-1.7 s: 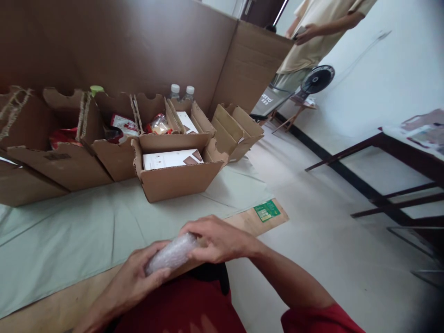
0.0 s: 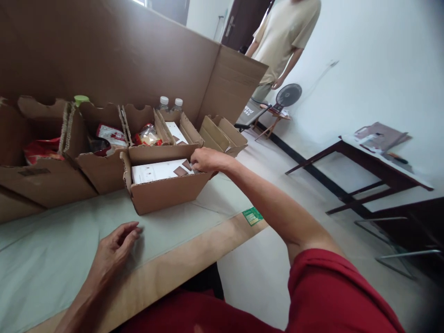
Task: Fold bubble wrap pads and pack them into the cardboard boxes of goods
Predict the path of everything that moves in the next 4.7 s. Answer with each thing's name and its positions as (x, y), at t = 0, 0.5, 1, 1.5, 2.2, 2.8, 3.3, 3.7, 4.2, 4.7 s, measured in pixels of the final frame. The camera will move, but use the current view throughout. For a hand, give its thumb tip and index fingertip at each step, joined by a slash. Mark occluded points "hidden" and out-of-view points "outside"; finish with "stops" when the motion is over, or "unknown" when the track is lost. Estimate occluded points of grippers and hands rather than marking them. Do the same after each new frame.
bubble wrap pad: (197, 165) (196, 167) (184, 177) (185, 176) (233, 170) (224, 154) (214, 140) (200, 128) (200, 128) hidden
open cardboard box with white carton: (168, 180) (168, 180) (134, 207) (109, 192) (220, 193) (225, 176) (216, 158) (205, 143) (204, 138) (204, 138)
open cardboard box with white carton: (178, 131) (178, 131) (178, 131) (178, 131) (178, 131) (178, 131) (178, 131) (178, 131) (178, 131) (196, 162)
left hand: (140, 228)/(139, 225) (141, 218)/(116, 192) (123, 246)/(95, 216) (112, 270)/(60, 245) (220, 265)/(213, 229) (232, 245)/(237, 213) (230, 209)/(231, 185) (215, 188)/(217, 169) (196, 230)/(199, 214) (179, 253)/(184, 235)

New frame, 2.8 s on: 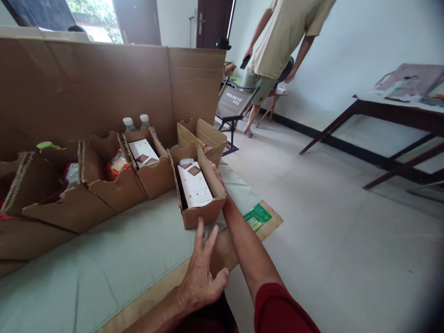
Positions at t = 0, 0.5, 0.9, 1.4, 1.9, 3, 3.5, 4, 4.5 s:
bubble wrap pad: (186, 163) (179, 149) (169, 139) (169, 139) hidden hidden hidden hidden hidden
open cardboard box with white carton: (196, 187) (191, 166) (180, 153) (177, 145) stops
open cardboard box with white carton: (148, 163) (148, 163) (148, 163) (148, 163) (159, 179) (125, 222) (112, 223) (148, 208) (182, 179)
left hand: (221, 266)/(216, 227) (217, 221)/(212, 193) (200, 199)/(198, 176) (182, 252)/(184, 232) (158, 287)/(164, 264) (95, 261)/(74, 251) (101, 262)/(92, 259) (126, 255)/(113, 239) (138, 253)/(136, 227)

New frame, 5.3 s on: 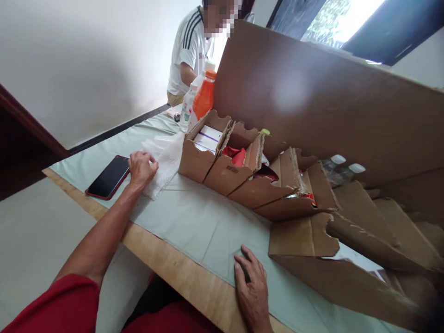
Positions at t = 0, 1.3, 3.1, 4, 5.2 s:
bubble wrap sheet: (156, 168) (159, 228) (219, 206) (155, 180) (155, 180)
left hand: (156, 163)/(156, 163) (148, 214)/(149, 208) (161, 167)/(146, 149) (155, 174)/(148, 166) unknown
right hand: (238, 264)/(233, 258) (178, 193)/(173, 187) (231, 227)/(229, 220) (207, 237)/(202, 238) (209, 237)/(204, 239)

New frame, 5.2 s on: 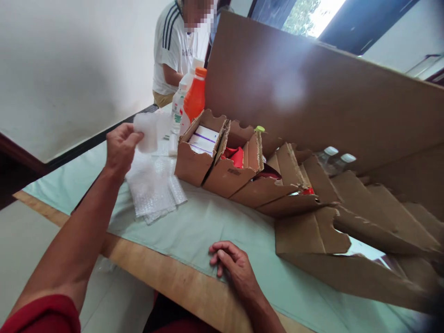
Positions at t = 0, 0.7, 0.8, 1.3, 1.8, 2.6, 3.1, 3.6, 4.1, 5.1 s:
long bubble wrap strip: hidden (253, 269) (265, 277) (284, 300) (271, 287) (255, 280) (271, 297) (271, 297) (262, 271) (265, 290)
right hand: (218, 250)/(211, 250) (272, 268)/(265, 264) (286, 282)/(277, 276) (369, 325)/(355, 314) (279, 290)/(275, 269) (316, 302)/(314, 296) outside outside outside/(267, 319) (276, 328)/(271, 308)

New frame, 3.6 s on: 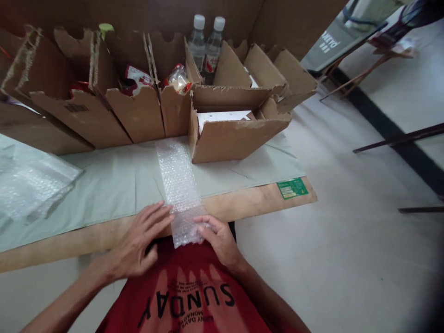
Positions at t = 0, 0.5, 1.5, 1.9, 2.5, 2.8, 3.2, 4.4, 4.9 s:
long bubble wrap strip: (179, 190) (176, 177) (176, 188) (179, 194) (178, 199) (179, 208) (188, 211) (266, 117) (273, 117)
left hand: (158, 235)/(177, 212) (167, 201)/(164, 183) (167, 206)/(167, 194) (169, 211)/(170, 195) (169, 213)/(169, 203) (177, 215)/(175, 204) (191, 216)/(186, 209) (184, 202)/(186, 198) (205, 171)/(196, 145)
right hand: (196, 225)/(190, 221) (196, 211)/(185, 204) (188, 205)/(183, 196) (187, 209)/(182, 199) (185, 205)/(182, 198) (189, 205)/(185, 190) (185, 223)/(185, 203) (275, 120)/(268, 124) (315, 112)/(301, 112)

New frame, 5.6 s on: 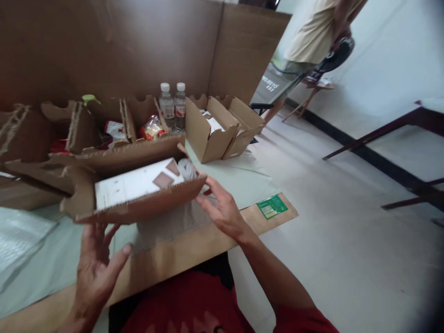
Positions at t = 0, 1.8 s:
open cardboard box with white carton: (135, 185) (198, 157)
long bubble wrap strip: (187, 169) (188, 133)
left hand: (135, 232)/(102, 201) (215, 222)/(215, 192)
right hand: (201, 194)/(198, 170) (220, 159)/(205, 162)

